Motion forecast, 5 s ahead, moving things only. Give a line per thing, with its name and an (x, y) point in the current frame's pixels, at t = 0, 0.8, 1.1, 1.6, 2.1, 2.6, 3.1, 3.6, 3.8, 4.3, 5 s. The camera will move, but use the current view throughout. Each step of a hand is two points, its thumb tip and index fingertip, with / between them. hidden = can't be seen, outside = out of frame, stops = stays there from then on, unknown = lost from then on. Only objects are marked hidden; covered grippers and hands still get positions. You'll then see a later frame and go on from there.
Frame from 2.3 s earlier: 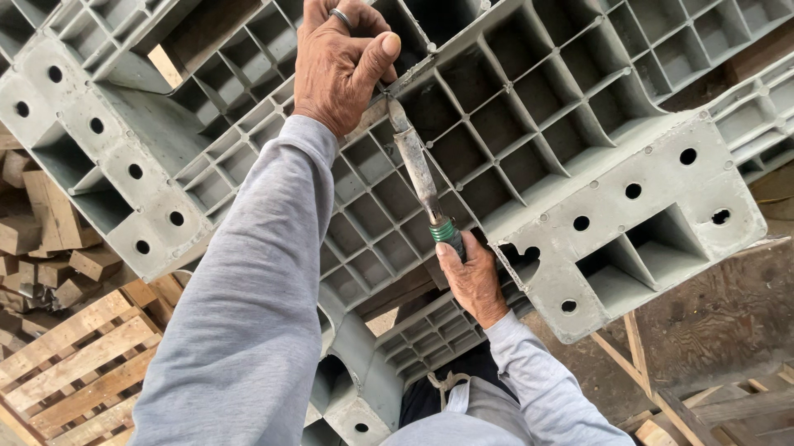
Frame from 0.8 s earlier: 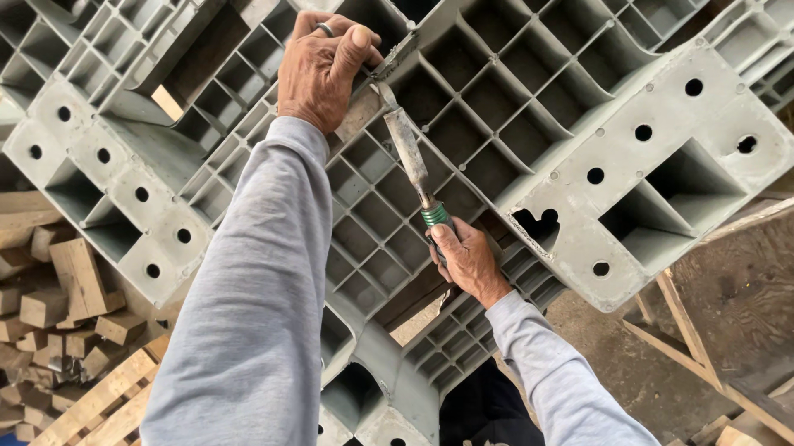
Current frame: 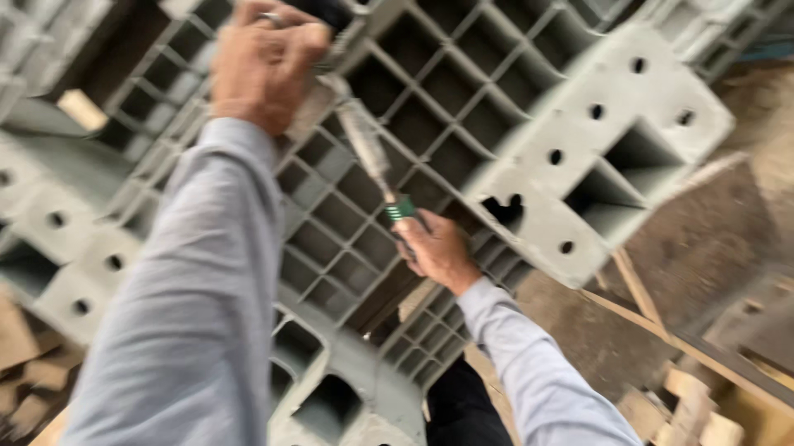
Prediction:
soldering iron with green and black handle: (385, 186) (381, 182) (361, 178) (362, 178) (364, 178) (370, 182) (370, 182) (387, 171) stops
left hand: (322, 32)/(323, 43) (327, 15)/(322, 35) (326, 14)/(320, 33) (323, 17)/(322, 40) (327, 19)/(321, 42) (330, 19)/(314, 44) (330, 19)/(316, 47) (327, 22)/(315, 50) stops
right hand: (402, 220)/(398, 232) (400, 219)/(395, 235) (380, 220)/(372, 232) (381, 217)/(373, 231) (382, 217)/(375, 232) (393, 221)/(383, 241) (393, 220)/(384, 240) (405, 206)/(409, 226) stops

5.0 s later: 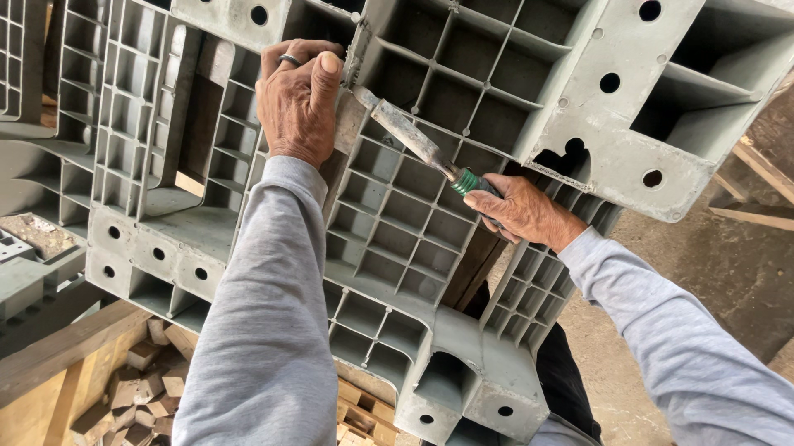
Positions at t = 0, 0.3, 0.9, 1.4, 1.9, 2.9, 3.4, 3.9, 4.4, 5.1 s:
soldering iron with green and black handle: (444, 166) (444, 166) (442, 165) (443, 165) (440, 163) (417, 195) (412, 193) (417, 191) (411, 189) (413, 184)
left hand: (340, 57)/(344, 85) (339, 58)/(344, 84) (338, 58)/(342, 87) (336, 59)/(343, 74) (327, 58)/(336, 76) (328, 55)/(334, 70) (330, 55)/(337, 69) (324, 55)/(335, 57) stops
right hand: (467, 197)/(478, 210) (466, 198)/(477, 209) (465, 198)/(475, 209) (465, 198)/(477, 210) (464, 196)/(474, 206) (443, 225)/(436, 249) (438, 223)/(425, 247) (441, 227)/(422, 248) (434, 222)/(420, 247) (435, 217)/(421, 245)

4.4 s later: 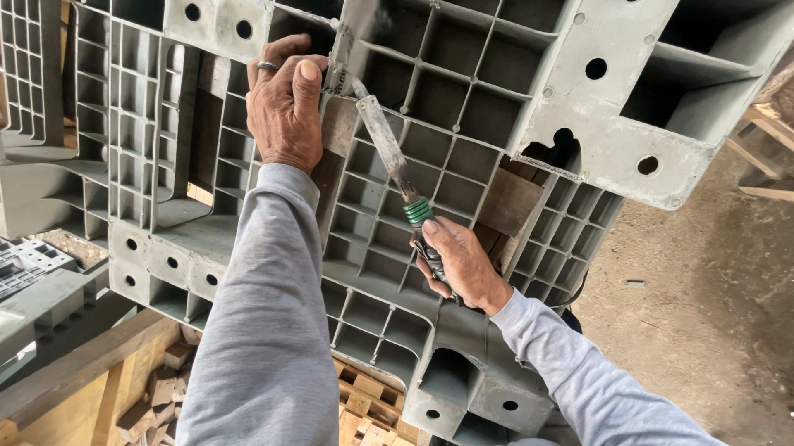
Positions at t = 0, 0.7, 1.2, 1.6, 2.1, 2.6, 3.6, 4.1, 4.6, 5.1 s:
soldering iron with green and black handle: (407, 190) (409, 185) (399, 183) (394, 182) (382, 188) (419, 190) (436, 167) (438, 156) stops
left hand: (313, 64)/(329, 69) (311, 62)/(326, 67) (303, 56)/(321, 61) (305, 46)/(321, 52) (309, 50)/(325, 56) (264, 53)/(299, 51) (251, 59)/(288, 67) (257, 68)/(303, 68) (261, 65)/(309, 72) (262, 65)/(310, 70)
right hand: (430, 221)/(419, 247) (431, 217)/(419, 245) (423, 220)/(413, 237) (416, 217)/(396, 238) (398, 236)/(380, 242) (430, 242)/(436, 217) (471, 228)/(464, 172) (475, 218)/(469, 159) stops

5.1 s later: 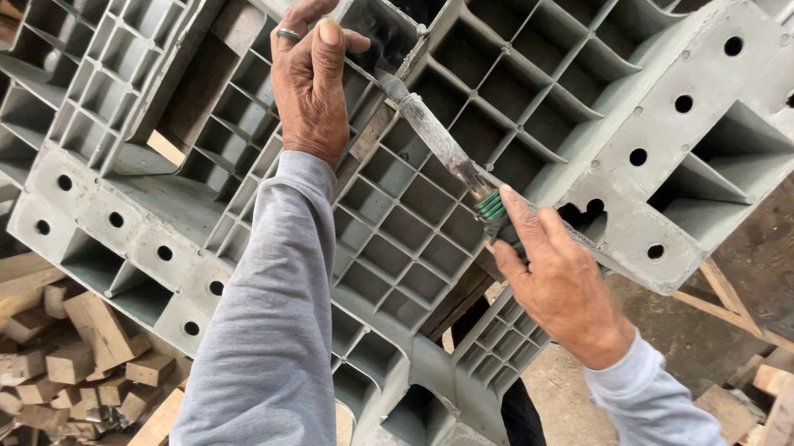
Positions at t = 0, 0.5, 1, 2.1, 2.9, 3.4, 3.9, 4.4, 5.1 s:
soldering iron with green and black handle: (475, 182) (412, 216) (410, 211) (407, 210) (406, 208) (406, 207) (401, 215) (409, 220) (451, 186)
left hand: (332, 32)/(365, 52) (347, 35)/(385, 47) (366, 34)/(395, 43) (387, 43)/(395, 64) (386, 41)/(394, 61) (381, 40)/(391, 61) (374, 38)/(389, 59) (368, 36)/(389, 57) (357, 38)/(387, 52)
right hand: (495, 251)/(505, 192) (416, 281)/(409, 237) (419, 273)/(401, 232) (411, 272)/(390, 232) (408, 268)/(393, 227) (411, 270)/(391, 229) (411, 279)/(389, 235) (424, 288)/(400, 240) (459, 242)/(472, 194)

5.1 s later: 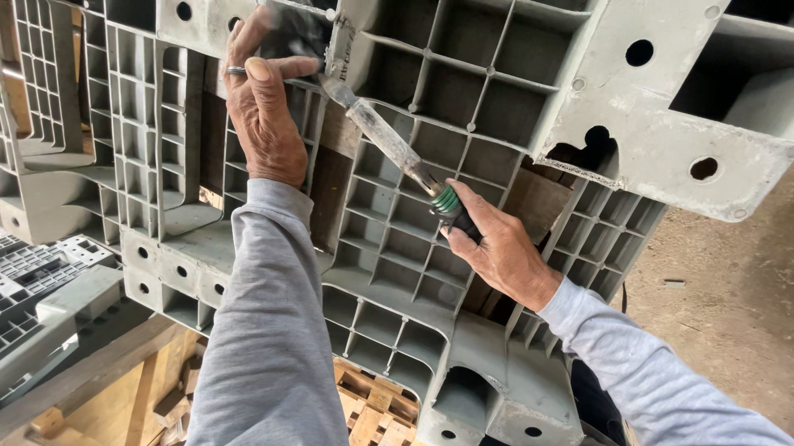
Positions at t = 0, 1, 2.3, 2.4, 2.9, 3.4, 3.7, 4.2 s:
soldering iron with green and black handle: (424, 180) (416, 203) (387, 207) (386, 211) (386, 217) (389, 209) (389, 211) (387, 217)
left hand: (255, 77)/(319, 71) (259, 76)/(315, 69) (300, 76)/(323, 81) (299, 66)/(298, 58) (310, 71)/(278, 6) (328, 76)/(283, 9) stops
right hand: (446, 235)/(450, 182) (440, 266)/(438, 214) (389, 264)/(388, 225) (391, 267)/(387, 230) (401, 275)/(389, 238) (399, 267)/(393, 229) (399, 269)/(393, 232) (396, 278)/(390, 237)

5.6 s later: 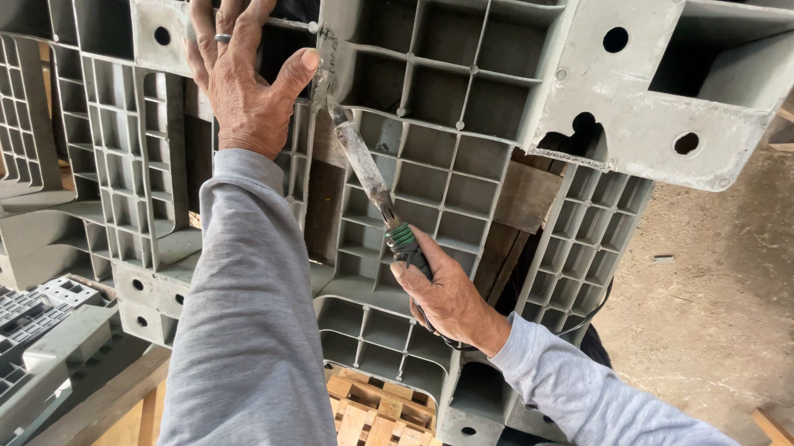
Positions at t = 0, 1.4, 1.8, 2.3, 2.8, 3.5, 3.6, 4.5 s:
soldering iron with green and black handle: (387, 211) (387, 210) (385, 213) (381, 216) (379, 217) (383, 209) (384, 208) (390, 192)
right hand: (400, 269)/(393, 230) (401, 268)/(394, 230) (400, 271)/(388, 237) (397, 274)/(384, 238) (397, 278)/(382, 239) (395, 268)/(387, 228) (397, 264)/(388, 226) (404, 249)/(392, 215)

